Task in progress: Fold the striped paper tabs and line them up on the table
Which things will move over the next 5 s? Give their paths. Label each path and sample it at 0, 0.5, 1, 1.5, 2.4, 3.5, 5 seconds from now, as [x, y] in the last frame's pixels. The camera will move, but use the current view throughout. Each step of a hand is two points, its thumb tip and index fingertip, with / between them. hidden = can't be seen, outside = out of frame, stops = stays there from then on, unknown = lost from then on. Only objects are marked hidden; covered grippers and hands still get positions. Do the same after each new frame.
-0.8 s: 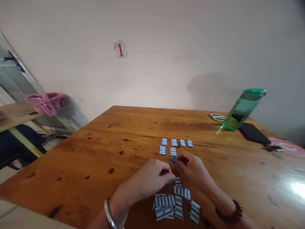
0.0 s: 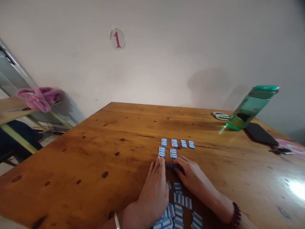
left hand: [163, 183]/[165, 160] [167, 189]/[165, 163] [170, 194]/[166, 164] [170, 195]/[166, 163] [171, 169]/[168, 169] [169, 169]/[168, 172] [159, 159]/[162, 160]
right hand: [176, 167]/[172, 169] [175, 167]/[172, 170] [175, 167]/[172, 170] [175, 167]/[172, 171] [169, 168]/[171, 172] [174, 170]/[175, 176] unknown

